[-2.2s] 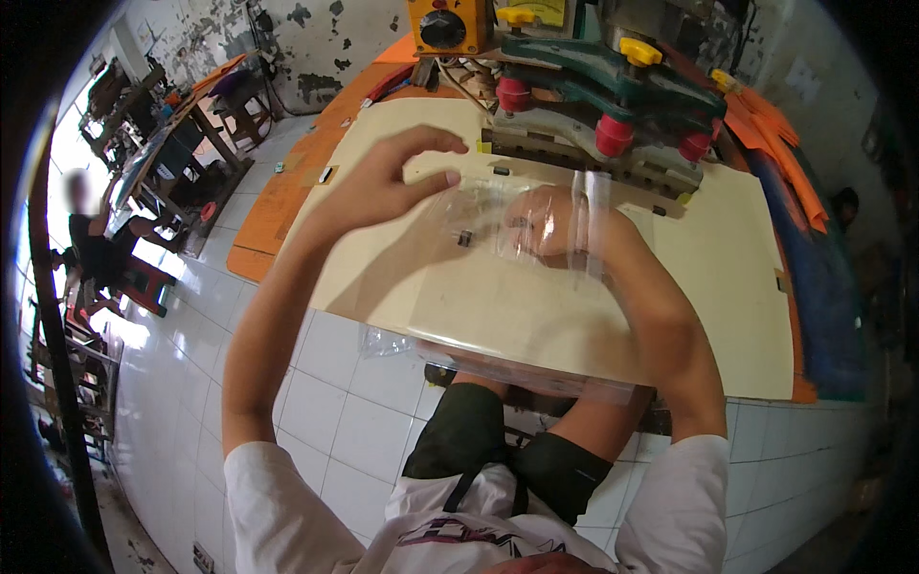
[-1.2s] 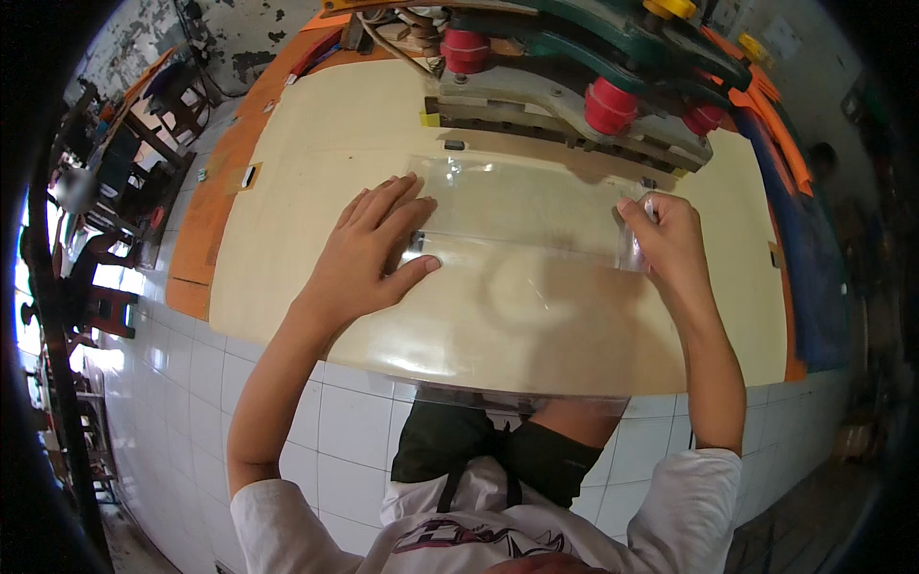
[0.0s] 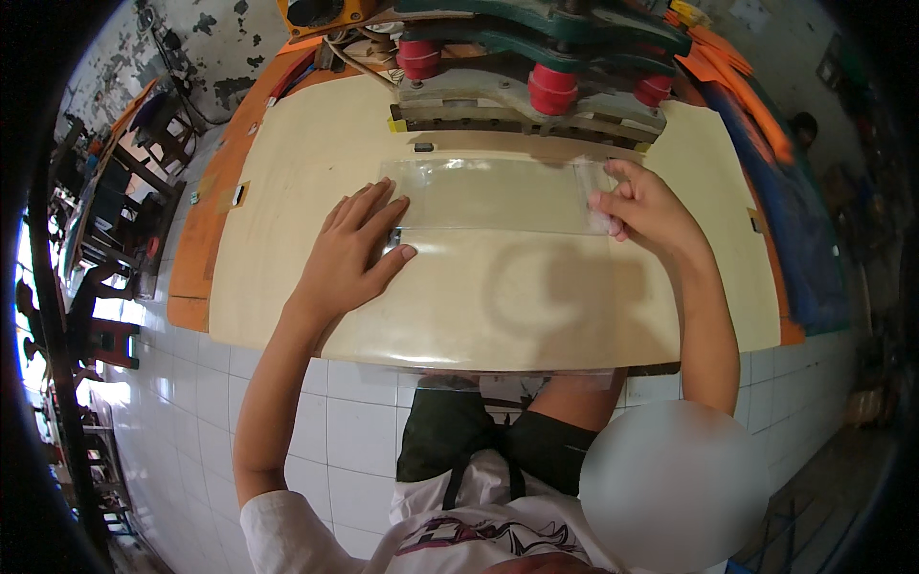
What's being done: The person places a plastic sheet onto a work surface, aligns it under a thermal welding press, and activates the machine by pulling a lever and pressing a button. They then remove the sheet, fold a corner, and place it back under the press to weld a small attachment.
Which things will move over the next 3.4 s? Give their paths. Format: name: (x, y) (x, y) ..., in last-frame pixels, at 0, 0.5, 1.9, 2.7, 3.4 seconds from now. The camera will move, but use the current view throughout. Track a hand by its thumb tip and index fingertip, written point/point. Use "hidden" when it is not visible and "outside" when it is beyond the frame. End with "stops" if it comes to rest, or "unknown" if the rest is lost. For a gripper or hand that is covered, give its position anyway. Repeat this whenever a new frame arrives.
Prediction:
clear plastic sheet: (485, 255) (493, 258) (816, 266) hidden hidden
left hand: (409, 249)/(402, 201) (411, 247)/(402, 200) (401, 234)/(404, 195) (392, 240)/(380, 221) (415, 241)/(408, 216)
right hand: (591, 201)/(603, 169) (590, 161)/(593, 171) unknown

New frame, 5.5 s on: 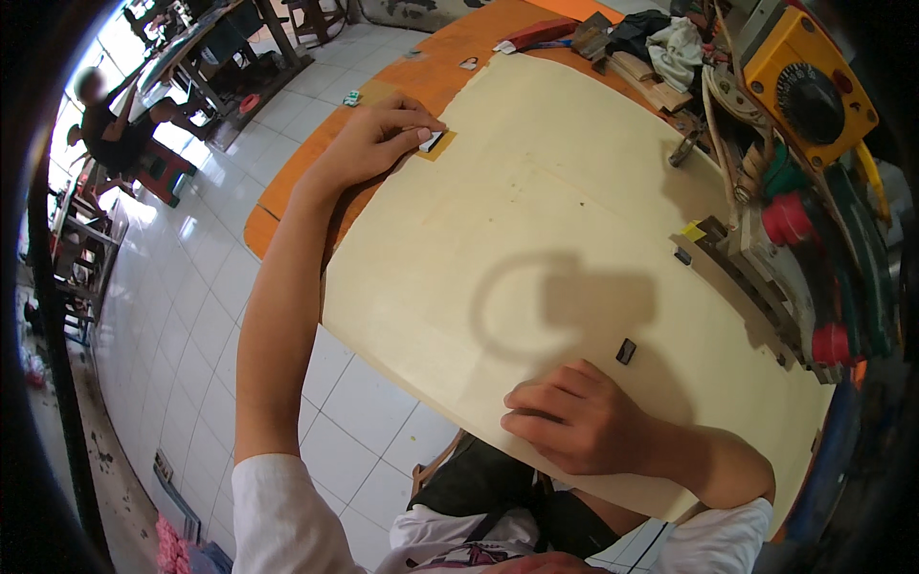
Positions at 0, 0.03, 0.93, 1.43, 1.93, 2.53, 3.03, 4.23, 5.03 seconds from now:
left hand: (427, 134)/(435, 131) (426, 132)/(434, 128) (457, 136)/(464, 114) (603, 263)/(598, 201) (552, 128)/(521, 90) (531, 92)/(514, 66) (557, 218)/(541, 161) (471, 303)/(470, 237) (563, 147)/(534, 104)

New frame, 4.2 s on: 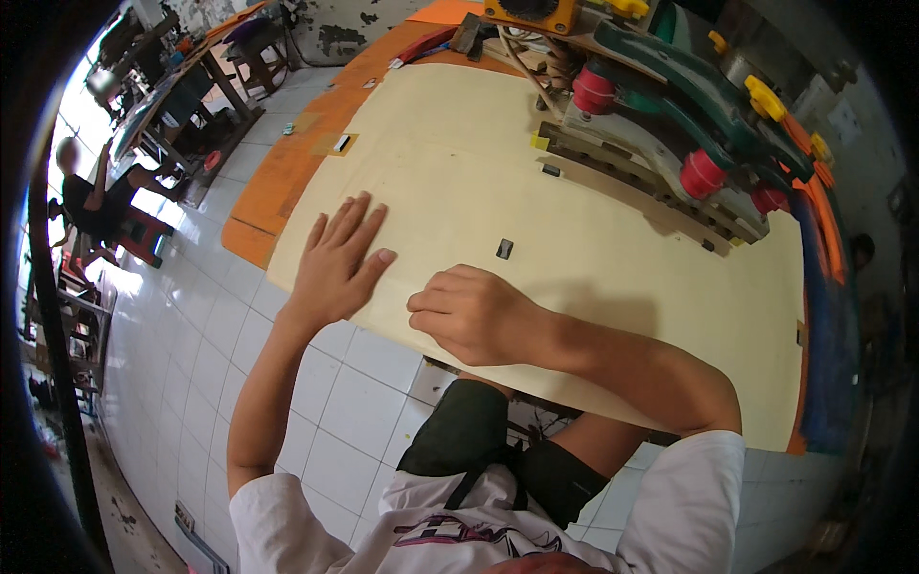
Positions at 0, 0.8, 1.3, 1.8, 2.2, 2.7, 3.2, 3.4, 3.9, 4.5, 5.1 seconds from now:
left hand: (378, 247)/(372, 203) (445, 126)/(422, 101) (440, 97)/(418, 75) (439, 98)/(418, 76) (440, 97)/(420, 74) (431, 96)/(427, 83) (423, 108)/(417, 89) (427, 116)/(417, 95) (446, 108)/(418, 91) (447, 110)/(425, 92) (449, 111)/(426, 90)
right hand: (434, 330)/(432, 327) (435, 332)/(421, 328) (434, 336)/(424, 331) (436, 338)/(426, 330) (437, 338)/(426, 329) (627, 288)/(637, 246) (748, 319)/(761, 296) (741, 312)/(756, 290) (596, 276)/(603, 228) (579, 226)/(595, 197) (579, 222)/(593, 192)

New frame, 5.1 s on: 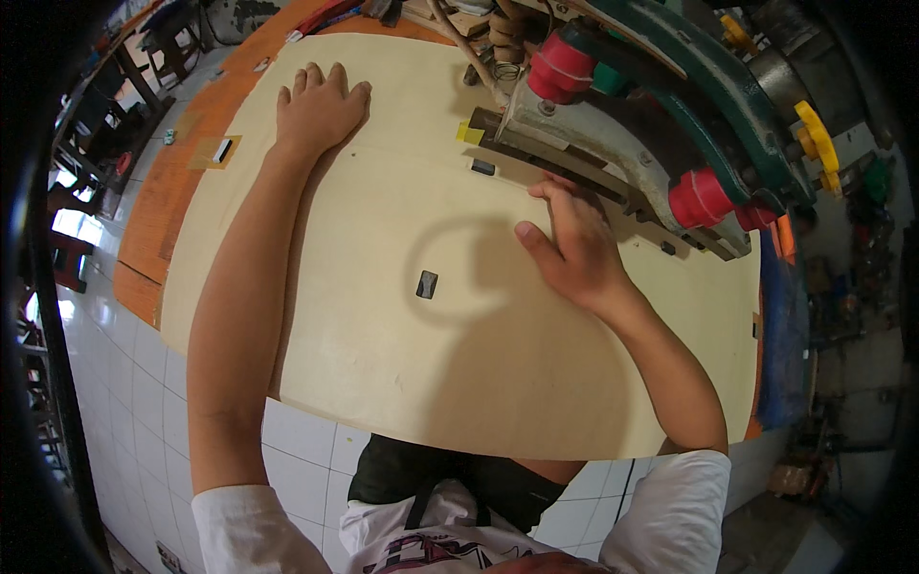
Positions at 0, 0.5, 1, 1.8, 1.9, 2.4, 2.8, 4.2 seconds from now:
right hand: (522, 228)/(539, 189) (521, 229)/(538, 190) (521, 230)/(539, 194) (521, 230)/(537, 195) (522, 229)/(537, 190) (500, 281)/(515, 214) (488, 268)/(505, 205) (714, 382)/(718, 365)

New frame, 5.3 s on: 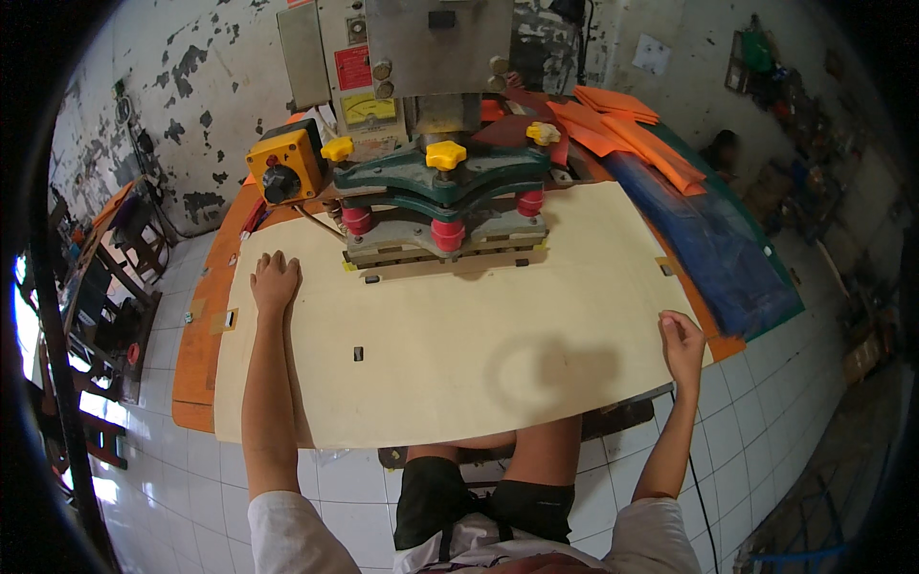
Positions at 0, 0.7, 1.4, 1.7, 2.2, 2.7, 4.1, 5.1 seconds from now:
left hand: (295, 262)/(278, 252) (293, 262)/(279, 254) (299, 267)/(287, 262) (297, 263)/(285, 258) (295, 264)/(282, 256) (298, 266)/(284, 258) (320, 262)/(316, 253) (362, 201)/(344, 193)
right hand: (666, 318)/(663, 313) (669, 315)/(666, 316) (674, 316)/(669, 320) (674, 316)/(670, 317) (673, 318)/(671, 317) (673, 320)/(671, 321) (687, 314)/(685, 316) (695, 316)/(690, 322)

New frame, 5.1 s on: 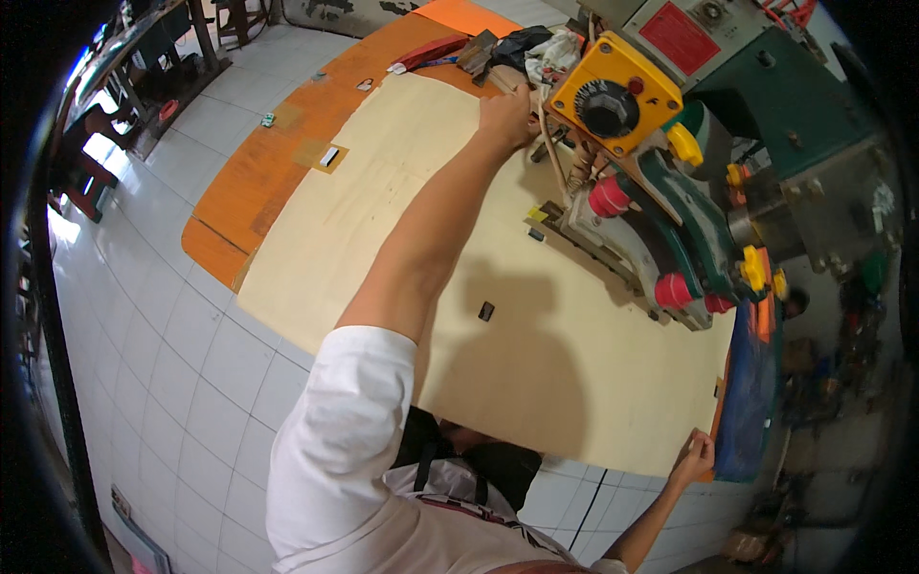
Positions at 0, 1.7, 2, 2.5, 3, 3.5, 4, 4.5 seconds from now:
left hand: (538, 125)/(524, 103) (547, 123)/(555, 96) (548, 109)/(557, 89) (556, 120)/(561, 101) (539, 108)/(545, 91) (552, 117)/(553, 94) (550, 123)/(557, 101) (550, 113)/(559, 90)

